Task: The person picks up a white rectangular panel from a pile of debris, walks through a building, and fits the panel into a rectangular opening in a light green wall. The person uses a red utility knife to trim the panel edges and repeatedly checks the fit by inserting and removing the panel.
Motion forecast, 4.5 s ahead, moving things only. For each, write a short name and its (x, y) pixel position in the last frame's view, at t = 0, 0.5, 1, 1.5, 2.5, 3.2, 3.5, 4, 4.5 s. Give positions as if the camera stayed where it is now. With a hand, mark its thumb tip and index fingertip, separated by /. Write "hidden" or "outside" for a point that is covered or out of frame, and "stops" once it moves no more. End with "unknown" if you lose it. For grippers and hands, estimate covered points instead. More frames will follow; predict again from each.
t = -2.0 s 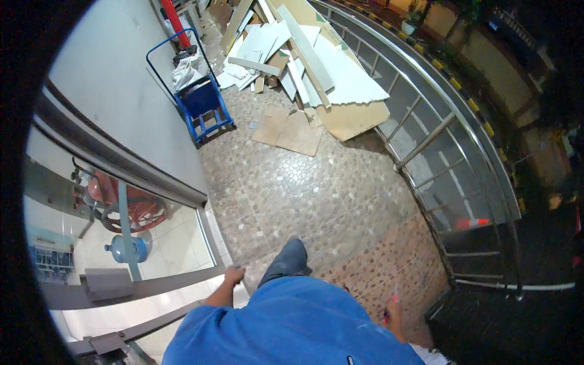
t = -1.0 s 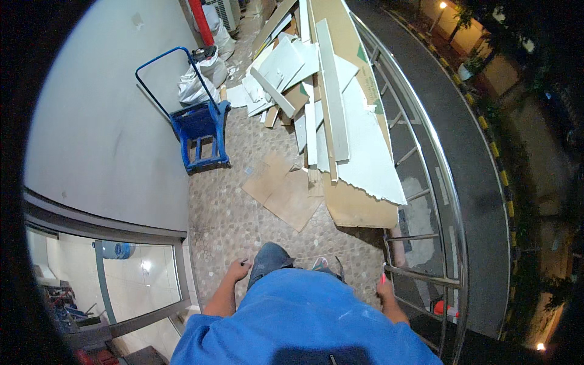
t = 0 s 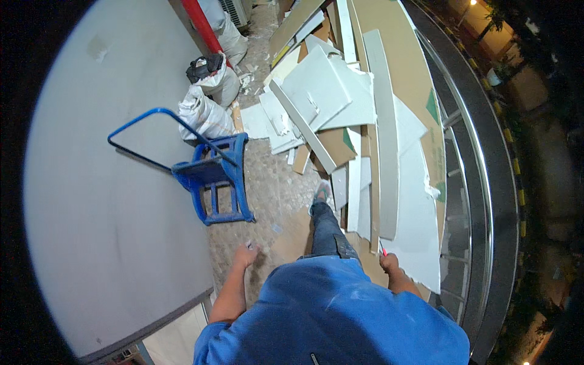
white rectangular panel: (381, 91) (381, 91) (381, 91) (371, 84) (368, 49) (389, 28) (368, 33) (369, 5) (377, 20)
red utility knife: (384, 252) (382, 152) (389, 177) (392, 121) (404, 117) (405, 122) (405, 137) (379, 82) (375, 70)
left hand: (260, 246)/(251, 243) (245, 188)/(242, 190) (245, 118)/(241, 122) (216, 156)/(214, 156) (319, 61)/(313, 62) (393, 31)/(388, 43) (379, 23)/(377, 34) outside/(384, 1) (375, 5)/(377, 19)
right hand: (380, 254)/(384, 261) (378, 150)/(380, 158) (382, 174)/(382, 182) (391, 120)/(395, 123) (398, 116)/(400, 120) (400, 120)/(404, 124) (402, 127)/(398, 134) (393, 74)/(389, 75) (386, 62)/(379, 65)

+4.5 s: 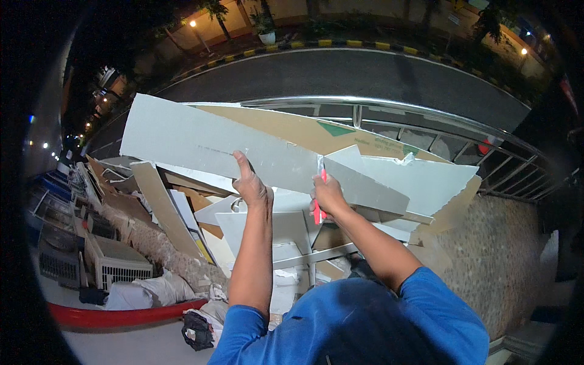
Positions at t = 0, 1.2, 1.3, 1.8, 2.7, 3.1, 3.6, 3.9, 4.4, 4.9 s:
white rectangular panel: (214, 141) (217, 144) (222, 139) (265, 181) (374, 140) (354, 105) (353, 114) (320, 85) (259, 163) (291, 267)
red utility knife: (320, 192) (318, 225) (312, 266) (372, 207) (348, 220) (332, 206) (322, 217) (320, 224) (379, 196) (419, 237)
drywall offcut with brown backing: hidden hidden hidden (365, 193) (344, 225) (335, 215) (342, 202) (351, 206) stops
left hand: (237, 152)/(245, 154) (242, 150)/(254, 158) (243, 145)/(250, 150) (247, 179)/(266, 175) (341, 145)/(337, 156) (332, 115)/(329, 136) (324, 110)/(321, 132) (296, 87)/(289, 108) (248, 165)/(243, 180) (292, 278)/(277, 284)
right hand: (315, 176)/(313, 183) (305, 218)/(306, 224) (297, 239)/(302, 241) (372, 192)/(370, 194) (330, 209)/(331, 214) (319, 190)/(319, 196) (309, 203)/(308, 207) (306, 217)/(308, 220) (372, 196)/(379, 197) (417, 245)/(420, 247)

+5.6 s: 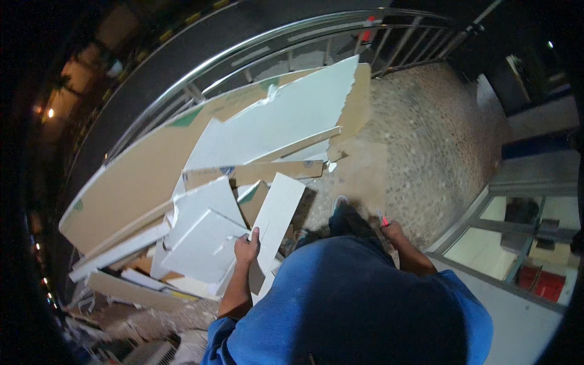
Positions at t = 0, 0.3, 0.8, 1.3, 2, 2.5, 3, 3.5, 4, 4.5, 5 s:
white rectangular panel: (276, 219) (327, 158) (430, 118) (477, 139) (501, 140) (511, 151) (510, 163) (505, 185) (516, 214) (523, 234) (519, 234)
red utility knife: (385, 222) (396, 222) (449, 215) (495, 169) (545, 216) (550, 225) (546, 234) (545, 246) (550, 244) (550, 242) (548, 255)
metal-framed glass door: (511, 210) (511, 210) (511, 210) (511, 210) (550, 208) (547, 214) (544, 221) (550, 227) (564, 229) (568, 230) (569, 234)
left hand: (258, 230)/(250, 241) (308, 161)/(305, 171) (421, 109)/(408, 105) (469, 123)/(466, 116) (503, 130)/(498, 122) (514, 144)/(510, 137) (514, 162)/(512, 157) (510, 181)/(506, 174) (520, 215)/(516, 207) (527, 231)/(523, 223) (522, 240)/(518, 232)
right hand: (381, 227)/(386, 231) (390, 225)/(394, 230) (446, 210)/(443, 215) (492, 160)/(489, 165) (547, 214)/(544, 215) (553, 225)/(550, 228) (547, 235)/(547, 236) (546, 245)/(546, 247) (553, 240)/(550, 244) (550, 238)/(550, 242) (550, 250)/(548, 251)

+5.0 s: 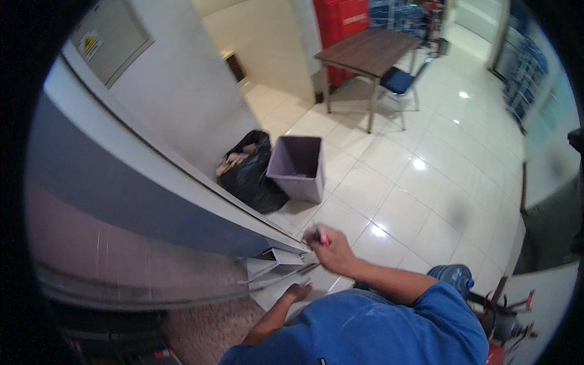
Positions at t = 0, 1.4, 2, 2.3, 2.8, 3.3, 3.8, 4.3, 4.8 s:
white rectangular panel: (306, 301) (353, 334) (363, 341) (367, 310) (354, 274) (358, 302) (383, 288) (403, 225) (436, 118)
red utility knife: (323, 238) (289, 338) (367, 281) (416, 220) (386, 244) (399, 239) (450, 229) (464, 194) (477, 140)
metal-framed glass door: (164, 233) outside (184, 351) stops
left hand: (315, 285)/(302, 290) (347, 347)/(350, 351) (357, 346)/(362, 356) (359, 320)/(363, 331) (343, 296)/(350, 299) (354, 319)/(361, 322) (377, 298)/(369, 312) (396, 228)/(388, 249) (429, 112)/(423, 124)
right hand: (303, 239)/(309, 240) (274, 354)/(267, 345) (362, 293)/(355, 289) (410, 221)/(411, 225) (379, 244)/(376, 247) (398, 247)/(398, 246) (450, 238)/(453, 235) (462, 201)/(464, 200) (471, 135)/(473, 140)

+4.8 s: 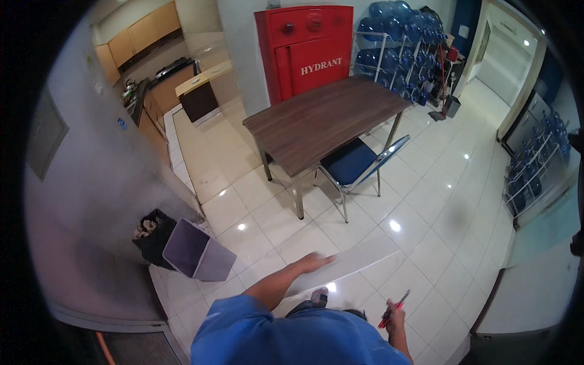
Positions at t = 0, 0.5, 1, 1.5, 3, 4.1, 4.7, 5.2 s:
white rectangular panel: (345, 263) (458, 201) (487, 182) (468, 235) (493, 154) (495, 130) (500, 114) (498, 118)
red utility knife: (395, 308) (468, 223) (492, 194) hidden hidden hidden (502, 115) (506, 116)
left hand: (333, 258)/(323, 265) (451, 193)/(442, 201) (459, 191)/(451, 194) (457, 185)/(452, 188) (505, 87)/(505, 87) (494, 91)/(493, 91) (477, 98)/(474, 99) (487, 91)/(486, 92)
right hand: (390, 300)/(390, 306) (463, 214)/(460, 219) (486, 189)/(488, 196) (470, 246)/(469, 253) (495, 157)/(497, 161) (496, 129)/(497, 132) (500, 113)/(502, 116) (499, 117)/(500, 120)

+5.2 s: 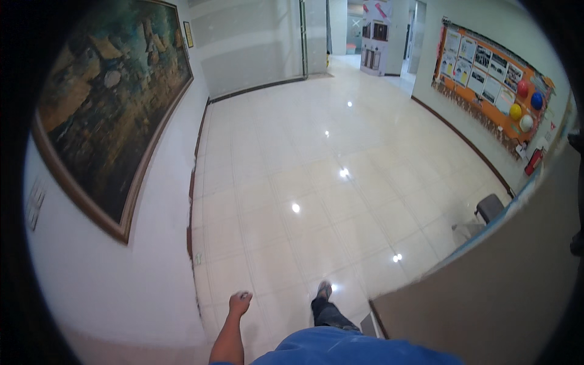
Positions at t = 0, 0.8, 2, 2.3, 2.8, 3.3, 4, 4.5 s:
white rectangular panel: (369, 326) (367, 189) (369, 115) (367, 109) (373, 87) (370, 81) (368, 67) (369, 70)
red utility knife: (392, 299) (373, 196) (371, 119) (373, 103) (375, 87) (373, 77) (370, 68) (371, 70)
left hand: (251, 294)/(248, 295) (278, 197)/(274, 200) (317, 103)/(314, 107) (326, 87)/(324, 90) (328, 87)/(327, 90) (331, 75)/(330, 77) (340, 70)/(339, 71) (343, 61)/(341, 62)
right hand: (378, 347)/(384, 346) (368, 199)/(376, 203) (369, 119)/(372, 122) (368, 110)/(370, 113) (373, 87)/(376, 89) (369, 82)/(371, 83) (369, 68)/(371, 69) (369, 70)/(371, 71)

